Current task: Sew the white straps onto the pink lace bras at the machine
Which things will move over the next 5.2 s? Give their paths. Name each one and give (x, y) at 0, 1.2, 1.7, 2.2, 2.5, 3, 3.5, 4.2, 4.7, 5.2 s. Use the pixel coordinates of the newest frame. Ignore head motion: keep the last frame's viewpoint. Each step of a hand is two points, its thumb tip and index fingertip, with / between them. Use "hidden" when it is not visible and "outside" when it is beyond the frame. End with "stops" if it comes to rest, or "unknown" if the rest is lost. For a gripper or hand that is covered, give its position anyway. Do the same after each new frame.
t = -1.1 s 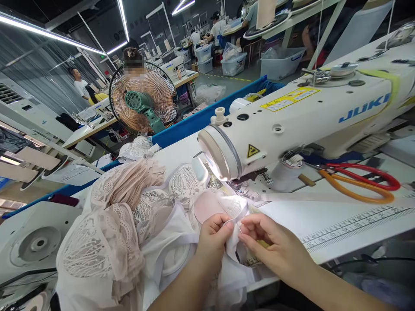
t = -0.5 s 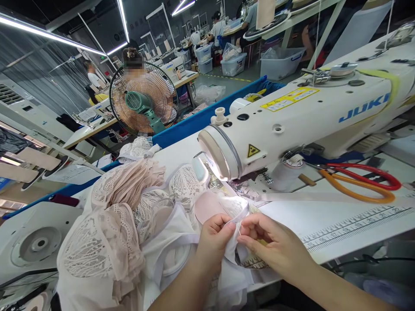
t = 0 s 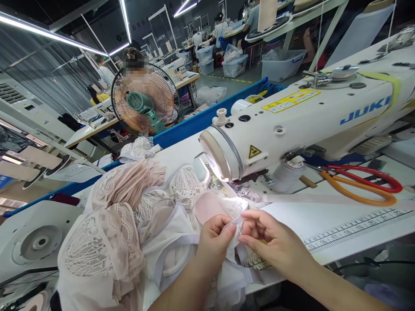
left hand: (235, 224)/(235, 231) (230, 235)/(240, 236) (230, 233)/(235, 232) (230, 234)/(235, 232) (232, 237)/(241, 230) (231, 237)/(244, 233) (231, 237)/(244, 233) (231, 233)/(241, 232) (227, 214)/(225, 220) (228, 214)/(226, 220)
right hand: (240, 234)/(239, 220) (245, 232)/(246, 241) (245, 232)/(250, 246) (244, 230)/(252, 245) (244, 230)/(250, 246) (248, 219)/(240, 219) (265, 195)/(262, 206) (260, 209)/(253, 214) (234, 204)/(228, 209) (236, 201)/(230, 205)

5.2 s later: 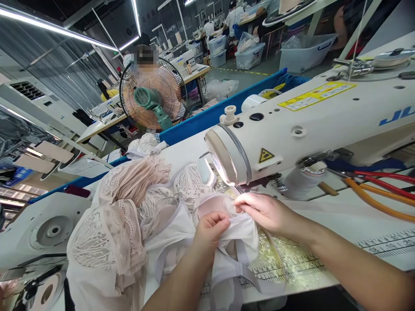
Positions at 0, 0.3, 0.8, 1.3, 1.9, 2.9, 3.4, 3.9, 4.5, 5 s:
left hand: (233, 219)/(230, 224) (234, 221)/(231, 226) (238, 225)/(234, 228) (239, 226)/(236, 227) (239, 225)/(236, 229) (238, 238)/(245, 247) (238, 233)/(233, 238) stops
right hand: (242, 205)/(235, 208) (241, 211)/(235, 217) (241, 215)/(239, 226) (242, 216)/(241, 226) (242, 216)/(241, 227) (257, 238)/(258, 245) (255, 241)/(258, 252) (257, 242)/(257, 253) (247, 223)/(243, 229) (250, 225)/(249, 233)

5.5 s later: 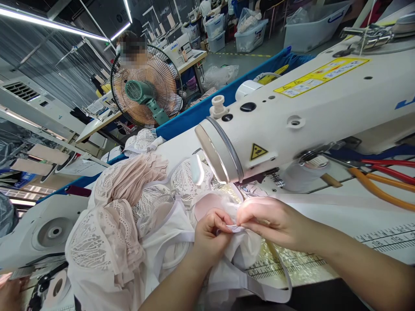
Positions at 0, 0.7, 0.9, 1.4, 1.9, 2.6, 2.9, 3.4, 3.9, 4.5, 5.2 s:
pink lace bra with white straps: (229, 228) (229, 228) (230, 228) (230, 228) (230, 229) (232, 234) (230, 237) (227, 236) stops
left hand: (235, 229)/(227, 236) (235, 229)/(227, 236) (234, 230)/(227, 236) (235, 230)/(227, 237) (237, 230)/(228, 238) (241, 233)/(234, 236) (244, 239)/(239, 234) (237, 232)/(234, 232) stops
right hand: (243, 222)/(244, 230) (244, 222)/(245, 230) (244, 221)/(245, 231) (245, 221)/(247, 231) (246, 221)/(248, 231) (244, 225)/(243, 231) (239, 225)/(237, 220) (240, 224)/(234, 227) (244, 223)/(238, 230) (243, 228)/(242, 236) (243, 225)/(239, 235)

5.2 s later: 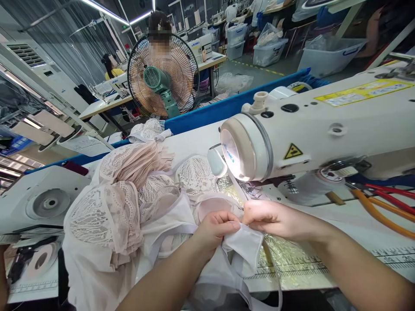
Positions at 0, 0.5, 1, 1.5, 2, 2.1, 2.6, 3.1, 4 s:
right hand: (250, 224)/(244, 233) (249, 222)/(243, 232) (247, 221)/(244, 233) (244, 221)/(241, 222) (252, 225)/(247, 230) (256, 225)/(251, 229) (343, 249)/(331, 246) (344, 245)/(338, 247) (265, 244)/(261, 254)

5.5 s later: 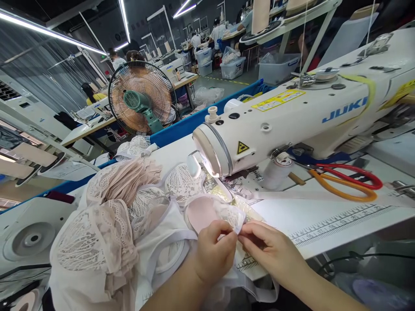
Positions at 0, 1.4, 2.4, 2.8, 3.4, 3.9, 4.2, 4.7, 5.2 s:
left hand: (231, 238)/(242, 246) (232, 238)/(238, 244) (229, 236)/(236, 241) (229, 235)/(235, 242) (226, 234)/(233, 234) (226, 234)/(234, 230) (227, 234)/(235, 230) (227, 225)/(227, 226) (229, 223)/(226, 225)
right hand: (242, 233)/(239, 240) (246, 232)/(236, 232) (247, 236)/(228, 229) (246, 237)/(229, 229) (246, 236)/(230, 228) (246, 236)/(230, 229) (243, 233)/(235, 236) (241, 206)/(237, 213) (226, 217)/(231, 221)

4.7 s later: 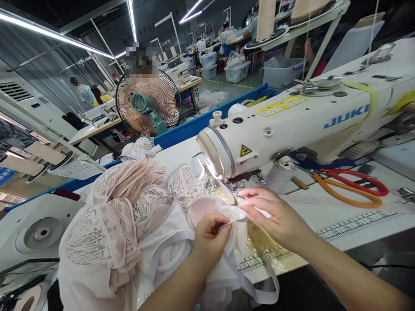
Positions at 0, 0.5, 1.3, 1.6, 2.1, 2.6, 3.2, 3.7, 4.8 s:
right hand: (243, 208)/(239, 215) (229, 218)/(233, 223) (256, 189)/(261, 196) (256, 190)/(258, 200) (247, 210)/(246, 216) (253, 202)/(256, 204) unknown

